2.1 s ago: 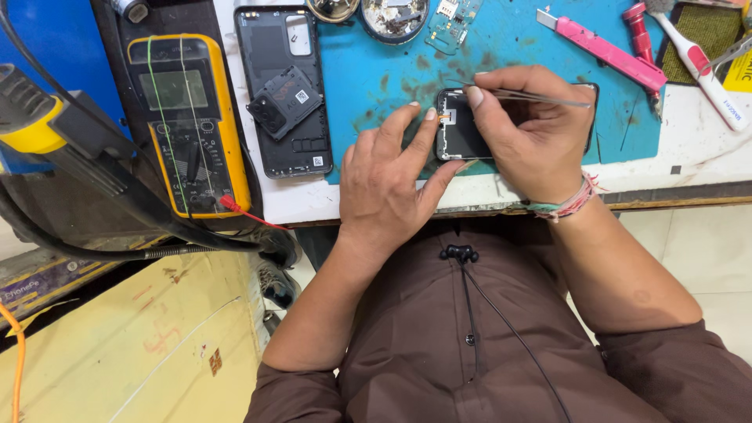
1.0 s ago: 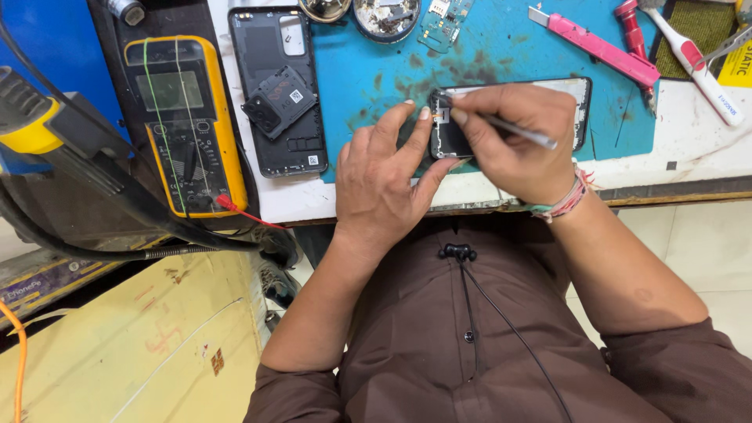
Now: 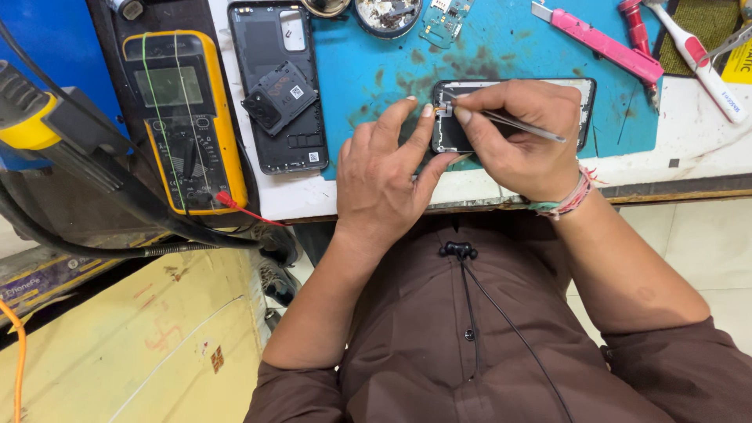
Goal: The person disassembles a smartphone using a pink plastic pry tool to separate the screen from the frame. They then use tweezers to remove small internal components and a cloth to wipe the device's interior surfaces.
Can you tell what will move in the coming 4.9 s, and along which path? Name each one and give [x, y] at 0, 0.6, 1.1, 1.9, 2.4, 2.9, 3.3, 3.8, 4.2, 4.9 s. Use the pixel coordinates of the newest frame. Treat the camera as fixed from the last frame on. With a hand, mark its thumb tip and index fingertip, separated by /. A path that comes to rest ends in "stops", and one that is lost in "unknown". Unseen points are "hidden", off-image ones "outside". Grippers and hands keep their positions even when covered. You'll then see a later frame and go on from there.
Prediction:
metal tweezers: [508, 121] [512, 113] [517, 105] [508, 107] [540, 110] [655, 110] [675, 117] [553, 145] [509, 156] [506, 164]
left hand: [453, 162]/[429, 112] [454, 160]/[429, 111] [453, 160]/[430, 112] [457, 162]/[450, 123] [458, 160]/[449, 125] [458, 160]/[449, 126] [458, 162]/[449, 127] [450, 163]/[427, 153] [454, 166]/[425, 117] [455, 166]/[428, 119]
right hand: [464, 108]/[469, 99] [466, 101]/[469, 95] [477, 87]/[480, 81] [467, 94]/[472, 85] [507, 95]/[509, 87] [615, 93]/[616, 82] [635, 102]/[633, 98] [504, 140]/[505, 131] [471, 141]/[474, 128] [466, 154]/[467, 143]

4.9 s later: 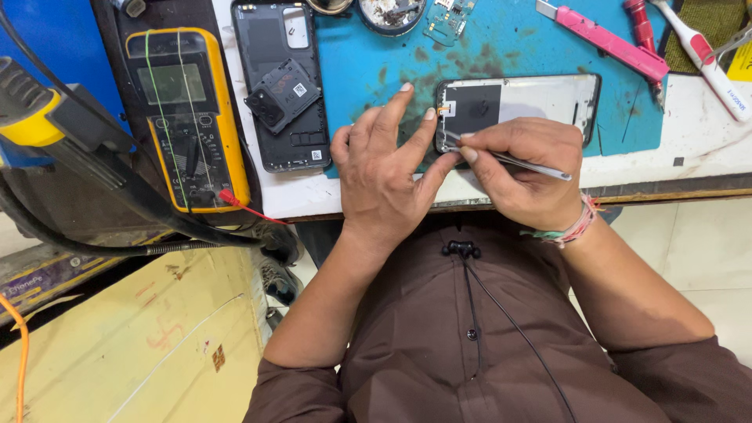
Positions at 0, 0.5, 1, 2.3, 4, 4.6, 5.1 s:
smartphone frame with silver and black panel: [517, 114] [517, 115] [519, 114] [512, 113] [511, 114] [519, 107] [470, 140]
metal tweezers: [509, 159] [513, 157] [508, 164] [543, 113] [642, 13] stops
small stained wiping cloth: hidden hidden hidden hidden hidden outside [529, 120]
left hand: [457, 161]/[430, 114] [455, 159]/[431, 113] [453, 160]/[431, 111] [457, 155]/[431, 104] [420, 145]/[403, 140] [520, 160]/[549, 42] [506, 196]/[498, 159]
right hand: [468, 148]/[470, 137] [471, 148]/[472, 139] [469, 152]/[470, 140] [512, 142]/[502, 133] outside outside [532, 141]/[534, 123]

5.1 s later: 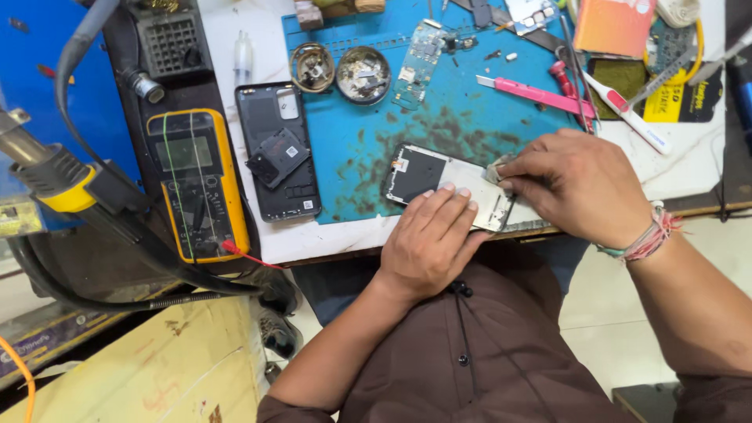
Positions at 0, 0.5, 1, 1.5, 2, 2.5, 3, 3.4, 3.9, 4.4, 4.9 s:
smartphone frame with silver and black panel: [450, 189] [458, 194] [457, 192] [455, 191] [456, 190] [469, 195] [473, 156] [449, 184] [446, 181] [448, 181] [441, 168]
small stained wiping cloth: [499, 170] [507, 180] [522, 181] [501, 166] [473, 155] [577, 222] [611, 196] [485, 151] [476, 134] [509, 214] [560, 211]
left hand: [486, 237]/[475, 205] [488, 239]/[480, 210] [488, 235]/[479, 209] [488, 233]/[479, 206] [490, 233]/[479, 206] [498, 237]/[522, 161] [499, 205]/[463, 107] [487, 206]/[461, 135] [482, 202]/[456, 131] [482, 203]/[452, 135] [435, 148]/[413, 119]
right hand: [504, 188]/[503, 172] [509, 182]/[515, 173] [523, 187]/[531, 181] [506, 180]/[512, 175] [481, 168]/[487, 164] [600, 214]/[601, 216] [630, 181]/[629, 181] [488, 152]/[492, 149] [476, 132]/[487, 136] [508, 206]/[519, 204] [571, 197]/[569, 193]

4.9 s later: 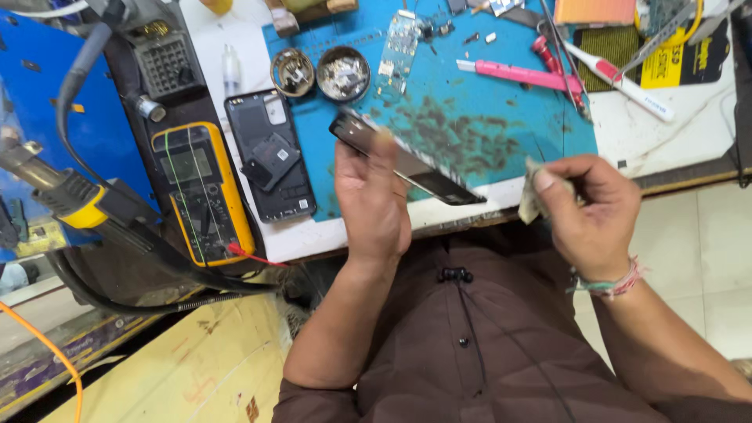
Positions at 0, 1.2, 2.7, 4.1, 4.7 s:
smartphone frame with silver and black panel: [408, 161] [425, 170] [429, 166] [421, 168] [428, 166]
small stained wiping cloth: [537, 193] [395, 138] [346, 136] [365, 140] [365, 143]
left hand: [396, 142]/[377, 117] [466, 207]/[453, 189] [455, 207]/[453, 198] [457, 199]/[447, 184] [461, 202]/[454, 188]
right hand: [545, 177]/[544, 173] [403, 146]/[412, 140] [333, 132]/[339, 131] [364, 140]/[378, 134] [368, 144]/[381, 140]

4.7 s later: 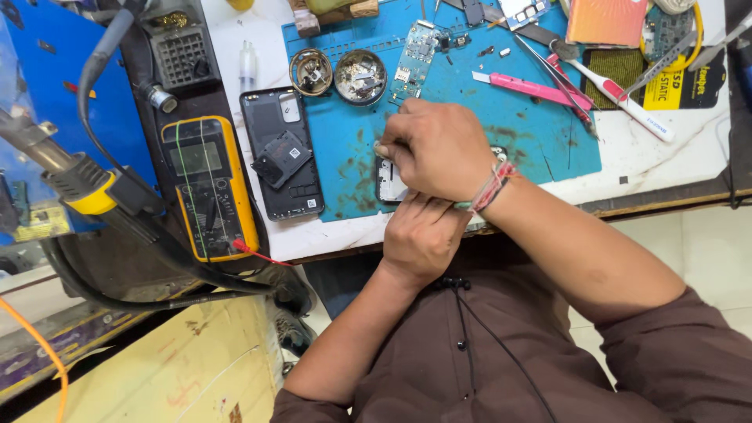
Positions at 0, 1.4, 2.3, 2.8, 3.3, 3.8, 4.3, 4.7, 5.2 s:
small stained wiping cloth: [382, 149] [479, 139] [484, 171] [501, 174] [491, 158] [497, 173] [494, 169] [473, 196] [492, 189]
left hand: [474, 209]/[467, 196] [468, 205]/[457, 155] [468, 203]/[456, 153] [467, 201]/[455, 151] [470, 203]/[459, 150] [469, 199]/[459, 147] [460, 199]/[456, 151] [426, 172]/[455, 151] [424, 171]/[456, 154]
right hand: [385, 150]/[397, 147] [464, 130]/[474, 128] [500, 189]/[485, 171] [509, 183]/[505, 169] [509, 178]/[492, 158] [506, 198]/[494, 177] [503, 188]/[496, 175] [476, 203]/[471, 192] [501, 189]/[496, 182]

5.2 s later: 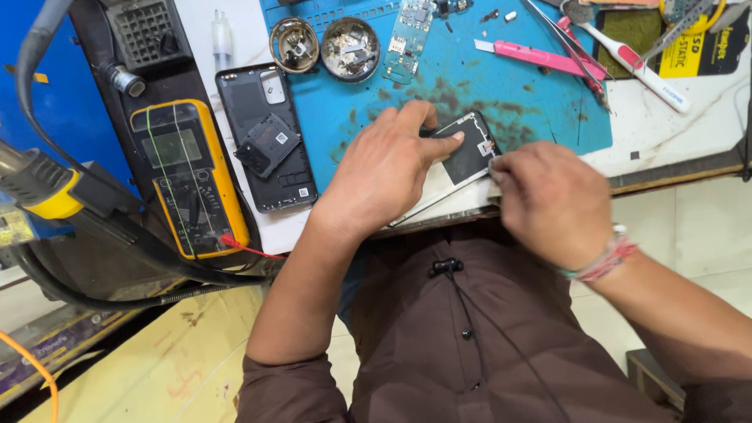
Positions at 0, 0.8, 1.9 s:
smartphone frame with silver and black panel: [432, 169] [442, 169] [439, 149]
small stained wiping cloth: [495, 176] [585, 78] [575, 83]
left hand: [422, 159]/[457, 140] [473, 194]/[449, 112] [426, 186]/[427, 162]
right hand: [505, 177]/[500, 170] [629, 127]/[649, 102] outside

